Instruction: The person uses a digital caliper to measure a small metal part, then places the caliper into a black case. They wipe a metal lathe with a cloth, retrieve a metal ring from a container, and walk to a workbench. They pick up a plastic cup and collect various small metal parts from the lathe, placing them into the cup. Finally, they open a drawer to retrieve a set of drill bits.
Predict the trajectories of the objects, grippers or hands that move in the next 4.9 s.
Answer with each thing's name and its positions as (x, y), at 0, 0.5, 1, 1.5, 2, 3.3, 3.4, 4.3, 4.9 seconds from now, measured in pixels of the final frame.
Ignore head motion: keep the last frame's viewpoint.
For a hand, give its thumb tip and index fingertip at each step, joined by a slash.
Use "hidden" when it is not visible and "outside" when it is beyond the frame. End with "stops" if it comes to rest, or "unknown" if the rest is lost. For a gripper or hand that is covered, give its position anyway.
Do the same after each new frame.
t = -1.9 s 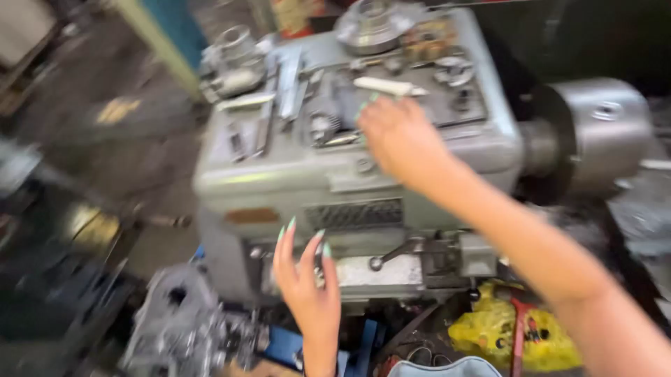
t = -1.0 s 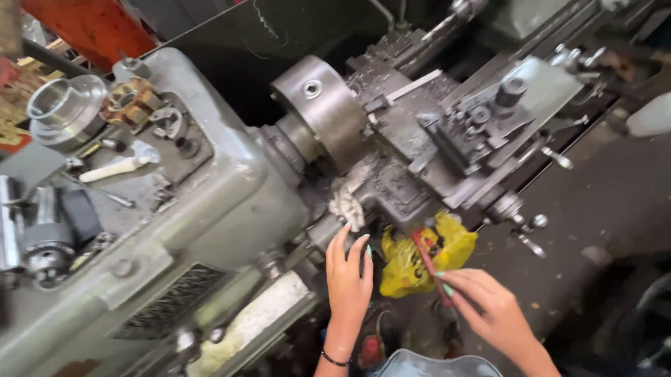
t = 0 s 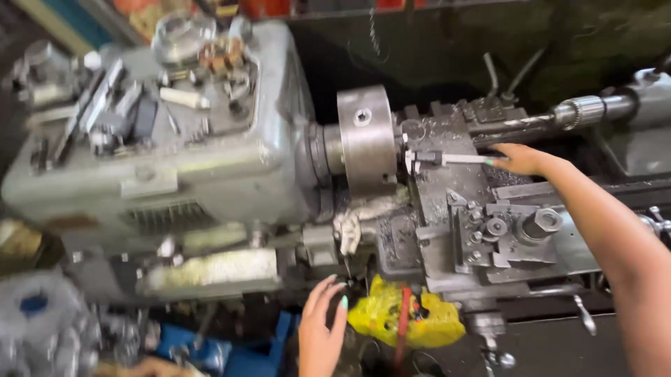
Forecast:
digital caliper: (449, 158) (445, 151) (526, 109) (339, 302) outside outside outside outside outside
left hand: (341, 303)/(343, 287) (409, 343)/(387, 317) (428, 359)/(409, 333) outside outside outside outside outside outside
right hand: (489, 164)/(489, 146) (488, 154)/(492, 161) (579, 150)/(574, 161) (424, 360)/(423, 366) outside outside outside outside outside

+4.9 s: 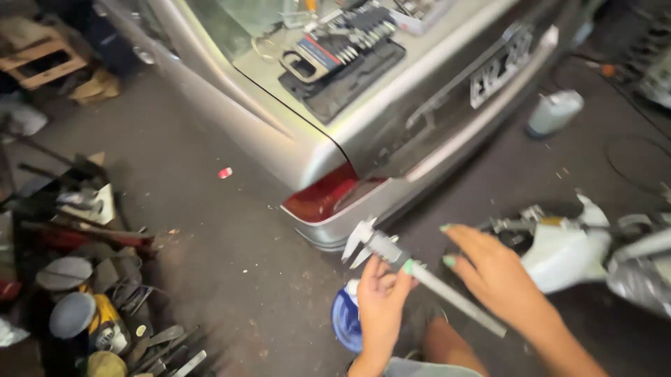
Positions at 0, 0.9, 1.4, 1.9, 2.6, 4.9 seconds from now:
digital caliper: (414, 270) (391, 77) (369, 71) (360, 75) (357, 77) (348, 87)
small black and silver tool: hidden (333, 23) outside outside outside hidden
left hand: (409, 268)/(397, 257) (377, 75)/(369, 75) (355, 68)/(342, 71) (346, 73)/(336, 74) (344, 76)/(332, 77) (336, 87)/(324, 91)
right hand: (453, 260)/(445, 232) (344, 36)/(349, 33) outside (364, 55)/(331, 25) (352, 72)/(324, 42) unknown

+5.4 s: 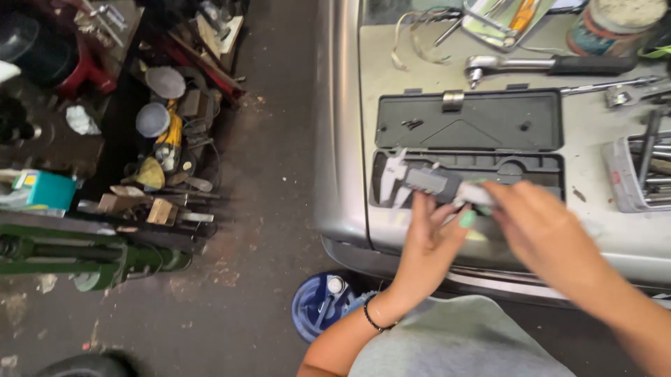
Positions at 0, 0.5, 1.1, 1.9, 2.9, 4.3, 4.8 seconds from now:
digital caliper: (467, 193) (463, 173) (459, 177) (458, 176) (464, 174) hidden hidden
left hand: (464, 223)/(432, 176) (384, 222)/(362, 182) (390, 204)/(366, 177) (386, 202)/(369, 173) (399, 194)/(390, 161) outside outside
right hand: (496, 216)/(486, 187) (480, 183)/(468, 167) (463, 187)/(452, 174) (443, 196)/(431, 172) (417, 224)/(416, 174) outside outside

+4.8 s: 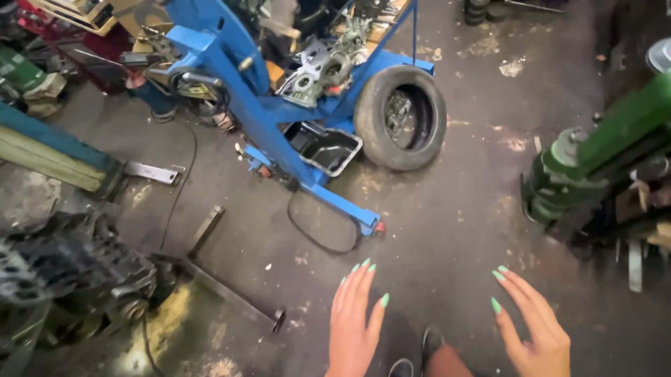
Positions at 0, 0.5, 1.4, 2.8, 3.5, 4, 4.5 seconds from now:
left hand: (386, 301)/(377, 272) (493, 97)/(485, 71) outside outside outside outside outside
right hand: (501, 306)/(500, 281) (566, 119)/(567, 96) outside outside outside outside outside

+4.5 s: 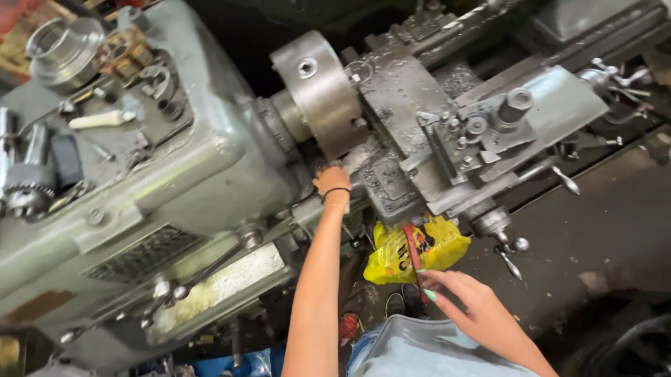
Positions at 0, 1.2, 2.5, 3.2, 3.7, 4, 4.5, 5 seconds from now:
stained white cloth: (351, 164) (259, 282) (272, 307) outside outside outside outside outside
left hand: (343, 173)/(338, 173) (239, 298)/(235, 295) (241, 346)/(233, 347) (247, 364)/(233, 351) outside outside outside/(339, 373) outside/(351, 364)
right hand: (434, 296)/(421, 275) (393, 299)/(378, 282) (277, 285)/(249, 285) (265, 354)/(251, 349) (359, 372)/(348, 357) (377, 367)/(364, 351) outside outside

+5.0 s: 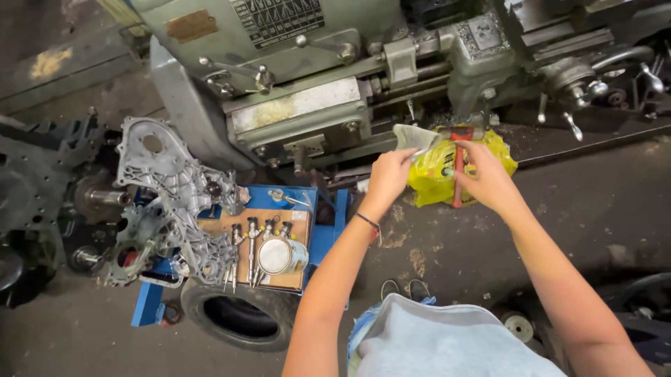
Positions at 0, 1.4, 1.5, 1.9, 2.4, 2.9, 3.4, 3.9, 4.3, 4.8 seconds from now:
stained white cloth: (417, 141) (512, 151) (503, 157) (479, 146) (442, 181) (476, 48) outside outside hidden hidden
left hand: (415, 161)/(420, 152) (471, 185)/(454, 118) (474, 188)/(456, 116) (427, 138)/(430, 128) (404, 178)/(394, 172) (439, 83)/(432, 60) outside outside (550, 157)/(579, 143) (630, 289)/outside
right hand: (454, 176)/(458, 142) (528, 124)/(525, 124) (521, 133)/(516, 131) (547, 102)/(507, 107) (470, 187)/(476, 173) (507, 64)/(534, 19) outside outside (595, 185)/(609, 180) outside

